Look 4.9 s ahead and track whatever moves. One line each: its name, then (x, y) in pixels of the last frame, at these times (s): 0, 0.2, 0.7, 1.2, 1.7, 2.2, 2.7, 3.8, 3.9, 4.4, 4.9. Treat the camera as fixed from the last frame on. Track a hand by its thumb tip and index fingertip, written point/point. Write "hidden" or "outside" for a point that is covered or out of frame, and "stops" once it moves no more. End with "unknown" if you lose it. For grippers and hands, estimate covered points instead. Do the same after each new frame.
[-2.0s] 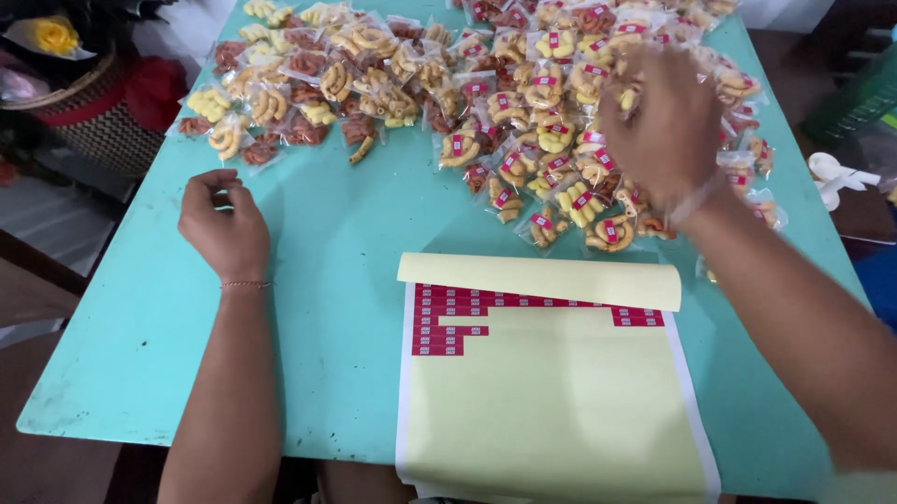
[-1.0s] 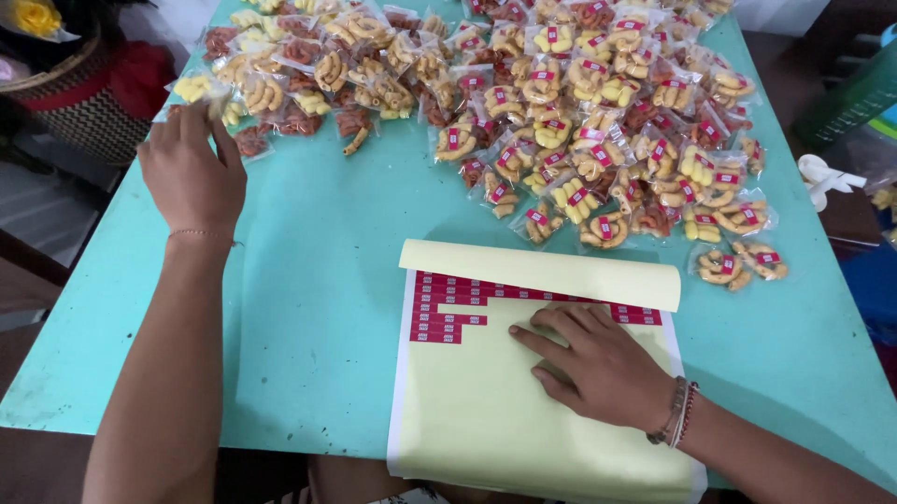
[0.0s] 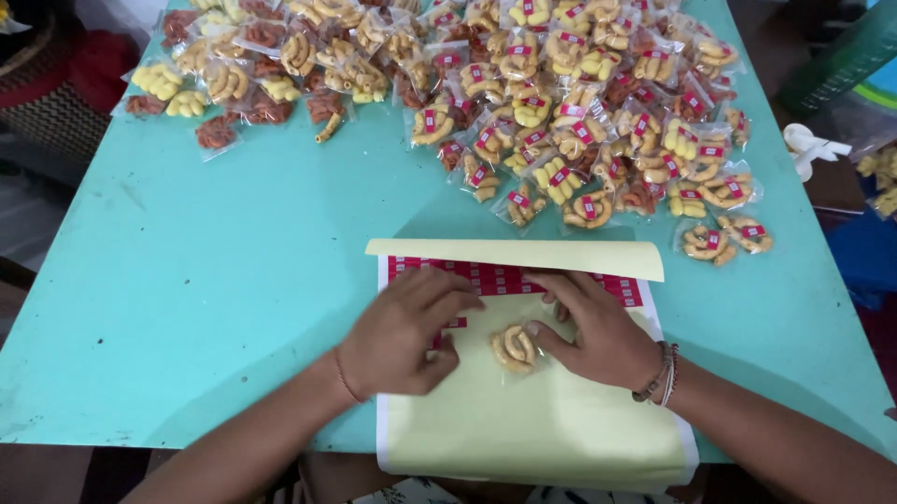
left hand: (445, 340)/(481, 307) (444, 340)/(462, 318) stops
right hand: (537, 327)/(531, 275) (543, 317)/(533, 277) (566, 300)/(553, 263) (545, 298)/(539, 285) (545, 304)/(545, 293) (549, 304)/(538, 294) (546, 302)/(539, 291) (521, 308)/(535, 301) (522, 306)/(535, 303) (521, 299)/(538, 306) (518, 298)/(532, 299)

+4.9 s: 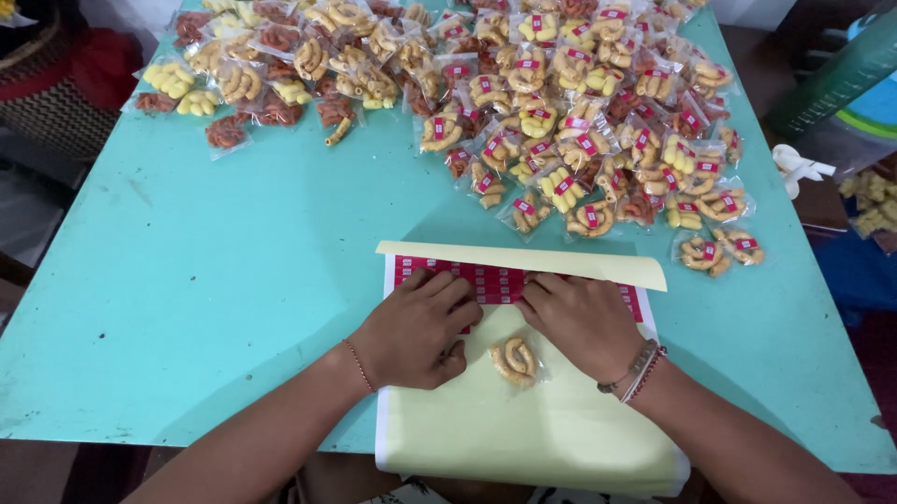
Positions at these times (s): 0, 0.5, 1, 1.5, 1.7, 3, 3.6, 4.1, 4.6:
left hand: (456, 349)/(465, 324) (455, 350)/(468, 322) (457, 348)/(466, 322) (456, 348)/(466, 322) (456, 348)/(466, 321) (458, 347)/(465, 323) (456, 346)/(467, 321) (459, 343)/(466, 321) (459, 343)/(484, 314)
right hand: (523, 302)/(537, 303) (528, 307)/(538, 299) (522, 302)/(531, 298) (524, 305)/(537, 304) (523, 302)/(540, 307) (532, 297)/(539, 297) (523, 309)/(523, 303) (534, 299)/(540, 293) (547, 294)/(546, 295)

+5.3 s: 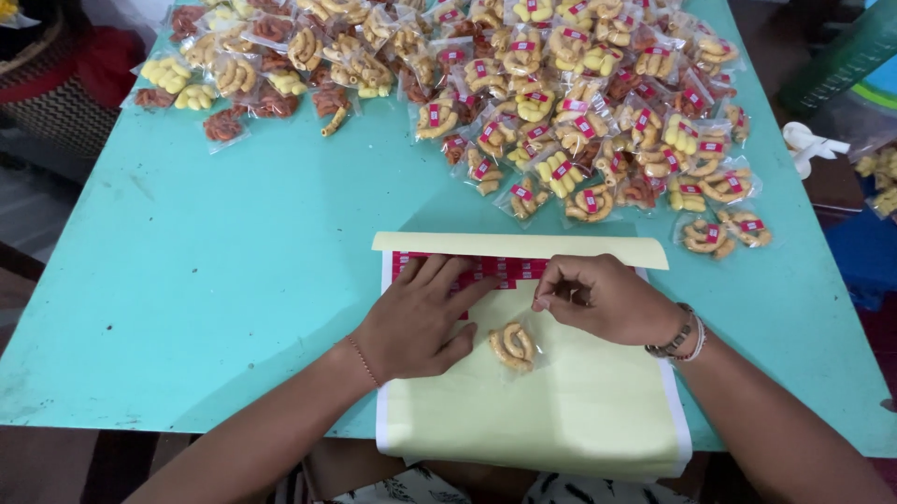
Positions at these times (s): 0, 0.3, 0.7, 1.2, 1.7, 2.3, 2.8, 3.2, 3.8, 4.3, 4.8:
clear packet of curved tan snacks: (513, 346) (513, 346) (513, 346) (513, 346) (513, 346) (516, 340) (516, 343) (522, 337) (520, 329) (525, 338) (529, 340)
small red label sticker: (538, 304) (538, 299) (540, 294) (523, 340) (537, 318) (539, 305) (537, 310) (536, 314) (549, 303) (559, 294) (541, 327)
left hand: (466, 328)/(490, 284) (481, 336)/(504, 289) (476, 333)/(502, 286) (473, 303)/(474, 301) (472, 305)/(485, 297) (486, 346)/(492, 347) (505, 389)/(496, 347) (502, 336)/(487, 296) (520, 355)/(495, 313) (517, 353)/(506, 313) (527, 344)/(522, 323)
right hand: (549, 302)/(547, 303) (548, 295)/(544, 295) (550, 295)/(543, 289) (538, 343)/(528, 341) (549, 324)/(532, 306) (541, 339)/(539, 335) (555, 347)/(539, 327) (538, 349)/(541, 342) (543, 348)/(539, 326) (570, 304)/(553, 292) (541, 334)/(531, 319)

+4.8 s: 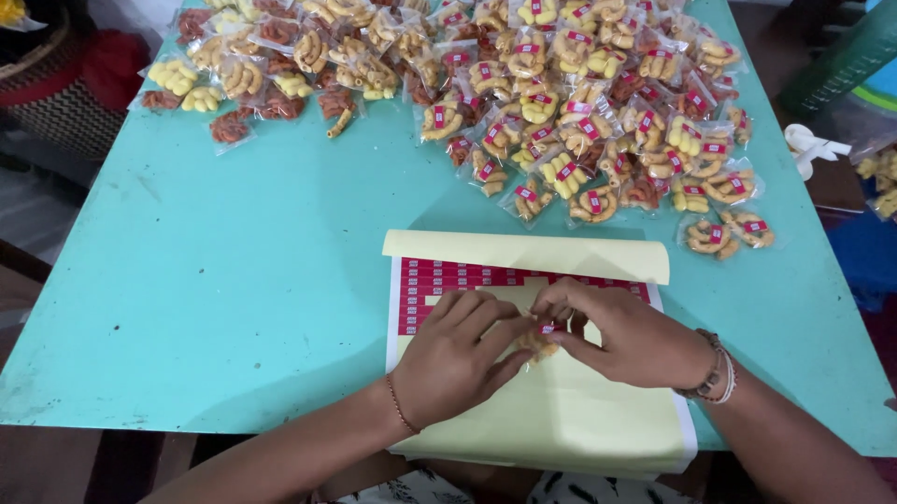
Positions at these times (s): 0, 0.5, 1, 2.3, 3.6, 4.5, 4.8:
small red label sticker: (547, 329) (539, 347) (529, 335) (541, 337) (536, 331) stops
left hand: (534, 345)/(529, 324) (531, 345)/(524, 337) (516, 336)/(511, 337) (544, 387)/(518, 308) (526, 363)/(517, 327) (526, 360)/(528, 330) (526, 361)/(526, 336)
right hand: (547, 336)/(537, 321) (543, 352)/(531, 331) (539, 351)/(536, 338) (555, 347)/(554, 334) stops

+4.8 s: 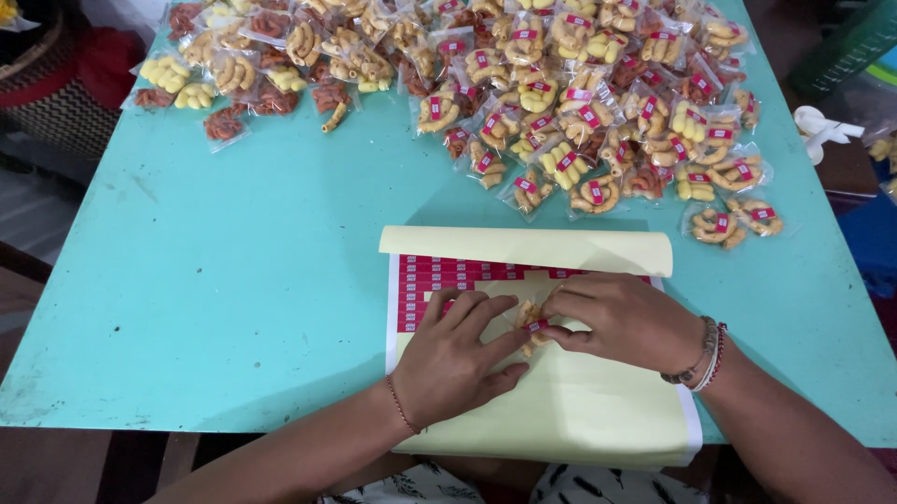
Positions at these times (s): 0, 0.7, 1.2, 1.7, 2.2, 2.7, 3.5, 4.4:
left hand: (526, 355)/(525, 331) (524, 353)/(523, 335) (525, 354)/(524, 333) (525, 352)/(531, 327) (524, 351)/(532, 332) (520, 342)/(515, 308) (488, 350)/(521, 308) (515, 339)/(514, 314)
right hand: (543, 335)/(553, 323) (540, 335)/(557, 324) (541, 335)/(559, 323) (549, 327)/(561, 309) (545, 335)/(541, 315) (526, 339)/(524, 320) stops

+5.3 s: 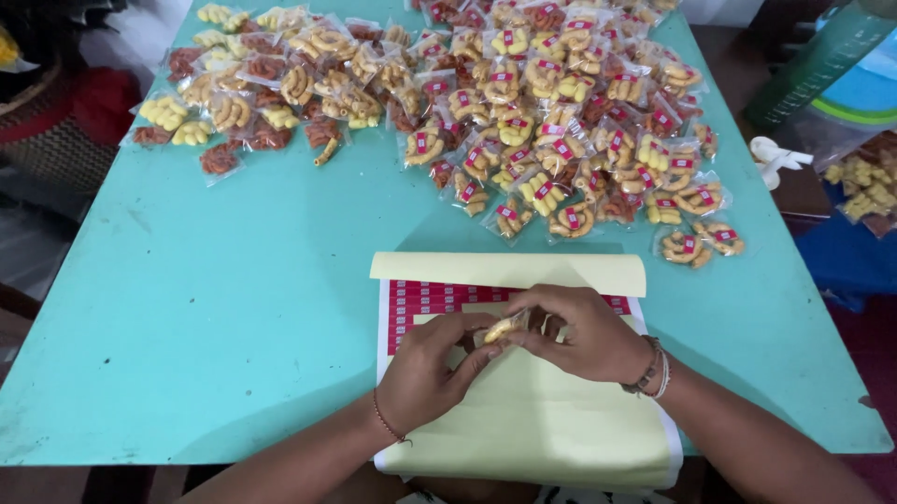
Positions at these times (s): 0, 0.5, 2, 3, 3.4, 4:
clear packet of curved tan snacks: (503, 329) (590, 90) (549, 36) stops
small red label sticker: hidden (586, 91) (549, 34) stops
clear packet of golden snack pieces: hidden hidden hidden (331, 86) (506, 310) (517, 369)
left hand: (495, 350)/(496, 323) (446, 310)/(465, 295) (451, 322)/(459, 300) (355, 87)/(352, 86) (470, 330)/(468, 319) (483, 389)/(490, 374)
right hand: (510, 338)/(503, 314) (596, 89)/(612, 59) (525, 397)/(517, 369) (533, 387)/(521, 365) (534, 374)/(528, 357) (554, 331)/(543, 307)

